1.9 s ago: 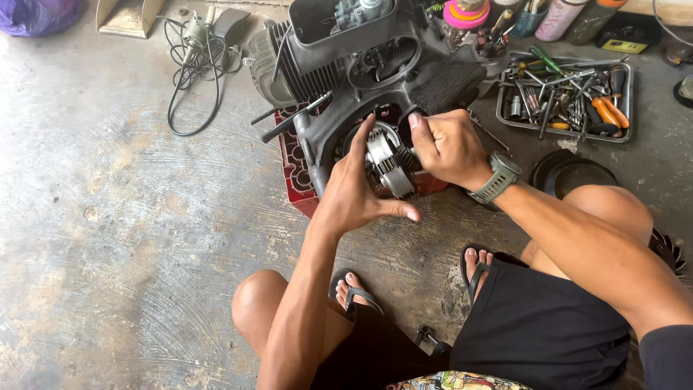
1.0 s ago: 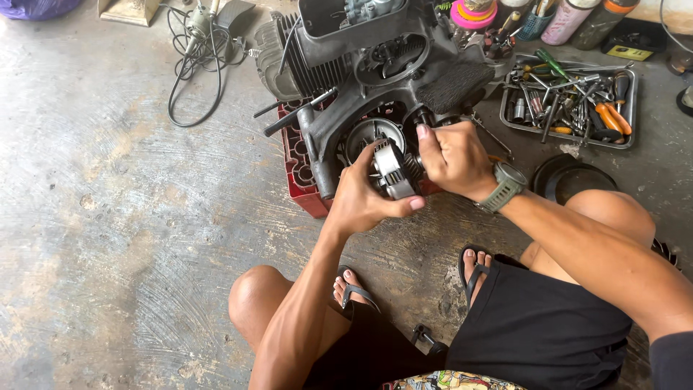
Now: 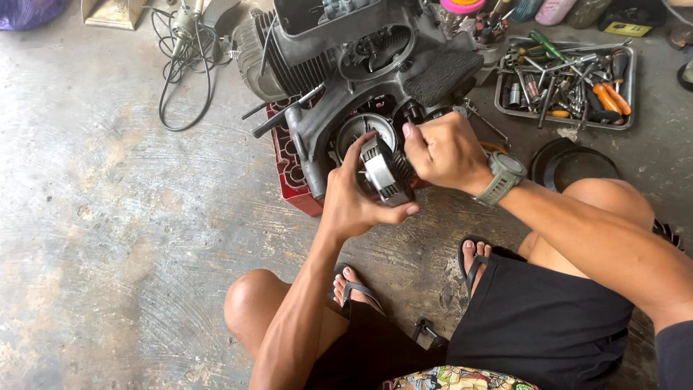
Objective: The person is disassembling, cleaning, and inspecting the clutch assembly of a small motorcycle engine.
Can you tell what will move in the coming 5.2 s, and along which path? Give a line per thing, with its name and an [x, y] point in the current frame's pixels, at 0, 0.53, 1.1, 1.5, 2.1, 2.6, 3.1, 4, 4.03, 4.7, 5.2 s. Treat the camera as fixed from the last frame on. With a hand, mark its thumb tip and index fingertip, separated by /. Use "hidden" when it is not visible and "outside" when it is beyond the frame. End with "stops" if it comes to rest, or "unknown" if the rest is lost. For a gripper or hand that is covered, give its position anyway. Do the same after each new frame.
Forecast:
round metal clutch assembly with gear: [386, 173] [379, 168] [380, 176] [386, 174] [384, 178] [387, 175] [374, 168] [363, 159] stops
cylindrical metal sleeve nut: [410, 150] [408, 148] [410, 155] [412, 159] hidden hidden [403, 153] [394, 142] stops
left hand: [414, 211]/[373, 130] [407, 205]/[359, 124] [396, 214]/[377, 139] [409, 212]/[368, 134] [401, 212]/[379, 145] [414, 211]/[370, 132] [398, 200]/[358, 126] [388, 191]/[348, 123] [389, 191]/[348, 122] [384, 193]/[343, 124] [390, 198]/[347, 127]
right hand: [406, 123]/[428, 165] [403, 111]/[428, 154] [402, 141]/[428, 165] [404, 121]/[433, 157] [403, 146]/[422, 161] [403, 129]/[433, 164] [397, 128]/[427, 163] [397, 128]/[396, 142] [398, 135]/[393, 140] [398, 152]/[378, 126] [390, 152]/[378, 141]

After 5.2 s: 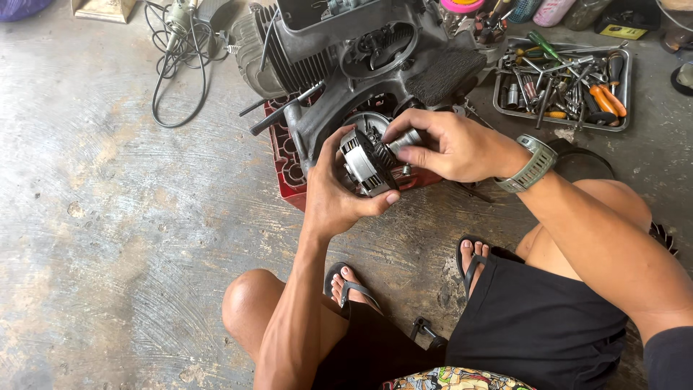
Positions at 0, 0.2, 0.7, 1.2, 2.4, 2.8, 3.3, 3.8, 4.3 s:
round metal clutch assembly with gear: [367, 163] [365, 162] [362, 160] [363, 159] [306, 145] [281, 146] [306, 153] [239, 154] [263, 157]
cylindrical metal sleeve nut: [404, 141] [397, 138] [402, 137] [399, 134] [403, 131] [384, 128] [389, 128] [336, 107] [338, 95]
left hand: [395, 198]/[350, 125] [395, 198]/[350, 124] [389, 193]/[348, 125] [391, 191]/[349, 127] [326, 159]/[293, 129] [285, 151]/[279, 138] [323, 167]/[310, 142] [224, 161]/[246, 170] [255, 161]/[262, 163]
right hand: [395, 152]/[382, 140] [401, 132]/[389, 135] [399, 145]/[386, 133] [393, 131]/[380, 129] [399, 142]/[386, 115] [385, 140]/[365, 119] [386, 139]/[375, 119] [329, 116]/[324, 97] [331, 102]/[335, 83]

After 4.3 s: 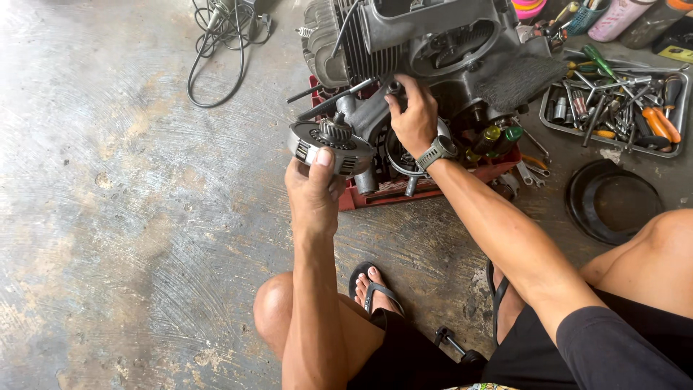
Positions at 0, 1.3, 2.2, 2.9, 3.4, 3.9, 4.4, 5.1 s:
round metal clutch assembly with gear: [331, 145] [417, 160] [457, 144] [419, 135] [411, 136] [409, 139] stops
threaded clutch compressor bolt: hidden hidden [422, 161] [362, 123] [351, 123] [353, 127] stops
left hand: [326, 149]/[326, 152] [426, 155]/[418, 155] [415, 154]/[421, 165] [361, 137]/[359, 131] [350, 136]/[348, 131] [354, 139]/[350, 135] stops
right hand: [388, 96]/[396, 76] [434, 173]/[411, 132] [475, 128]/[459, 120] [415, 138]/[423, 118] [408, 143]/[415, 126] [404, 147]/[413, 130] [405, 150]/[412, 125] [404, 152]/[410, 124]

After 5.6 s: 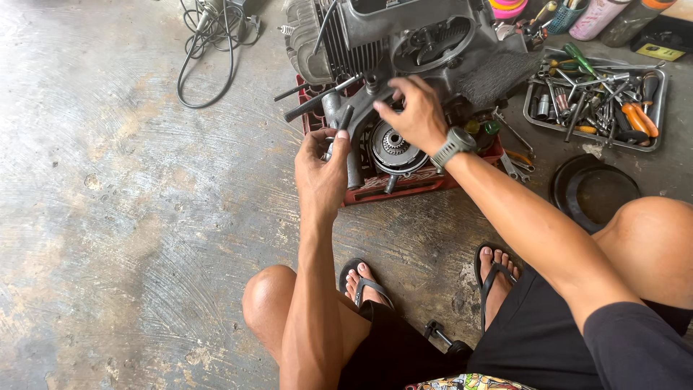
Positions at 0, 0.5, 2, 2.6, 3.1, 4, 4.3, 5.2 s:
cylindrical metal sleeve nut: [372, 83] [379, 99] [453, 145] [430, 130] [444, 139] [497, 121] [500, 126] [489, 128]
threaded clutch compressor bolt: [342, 126] [347, 136] [413, 159] [390, 152] [403, 158] [437, 139] [441, 148] [433, 147]
left hand: [340, 134]/[338, 132] [351, 148]/[344, 136] [412, 172]/[411, 157] [387, 164]/[387, 153] [402, 168]/[400, 157] [387, 131]/[417, 157] [416, 141]/[430, 154] [380, 132]/[414, 159]
right hand: [376, 104]/[387, 87] [371, 104]/[372, 92] [449, 169]/[440, 137] [564, 90]/[462, 141] [587, 94]/[488, 136] [493, 135]/[485, 112] [500, 138]/[489, 116] [487, 139]/[478, 117]

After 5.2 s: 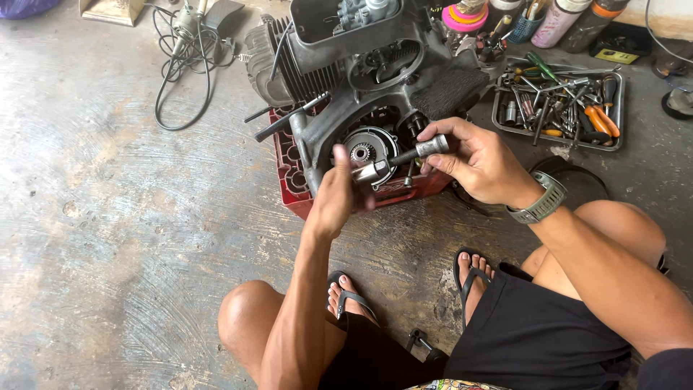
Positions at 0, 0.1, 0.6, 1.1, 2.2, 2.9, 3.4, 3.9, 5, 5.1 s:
cylindrical metal sleeve nut: [432, 146] [432, 147] [430, 149] [427, 156] [417, 153] [431, 143] [428, 145] [432, 140] [428, 144] [425, 144]
threaded clutch compressor bolt: [387, 165] [389, 162] [387, 161] [388, 170] [381, 164] [400, 164] [405, 169] [410, 167] [405, 169] [403, 166]
left hand: [335, 153]/[374, 176] [368, 161]/[381, 161] [369, 165]/[372, 155] [363, 156]/[383, 166] [357, 159]/[368, 158] [379, 165]/[403, 167] [411, 190]/[401, 162] [417, 192]/[398, 167] [409, 192]/[395, 166] [415, 192]/[393, 153]
right hand: [433, 156]/[424, 136] [433, 156]/[424, 135] [429, 158]/[421, 138] [425, 164]/[418, 145] [420, 164]/[416, 144] [431, 149]/[423, 128] [423, 154]/[417, 134] [427, 145]/[417, 127] stops

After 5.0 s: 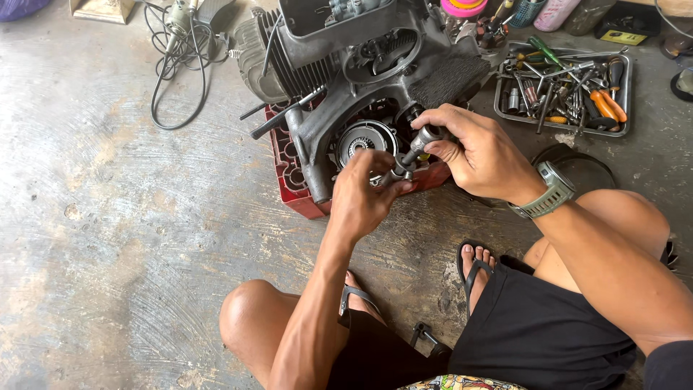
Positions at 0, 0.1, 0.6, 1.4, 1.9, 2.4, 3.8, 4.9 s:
threaded clutch compressor bolt: [403, 164] [401, 161] [399, 162] [399, 153] [400, 157] [399, 157] [399, 152] [404, 144]
left hand: [409, 187]/[394, 161] [414, 187]/[391, 147] [402, 183]/[388, 159] [397, 178]/[396, 131] [411, 182]/[395, 149] [409, 179]/[388, 156] [399, 173]/[399, 154] [396, 169]/[400, 134]
right hand: [423, 141]/[412, 121] [421, 141]/[412, 121] [419, 141]/[412, 121] [422, 134]/[415, 114] [420, 136]/[414, 117] [423, 139]/[417, 121] [411, 139]/[402, 117] [418, 129]/[411, 106]

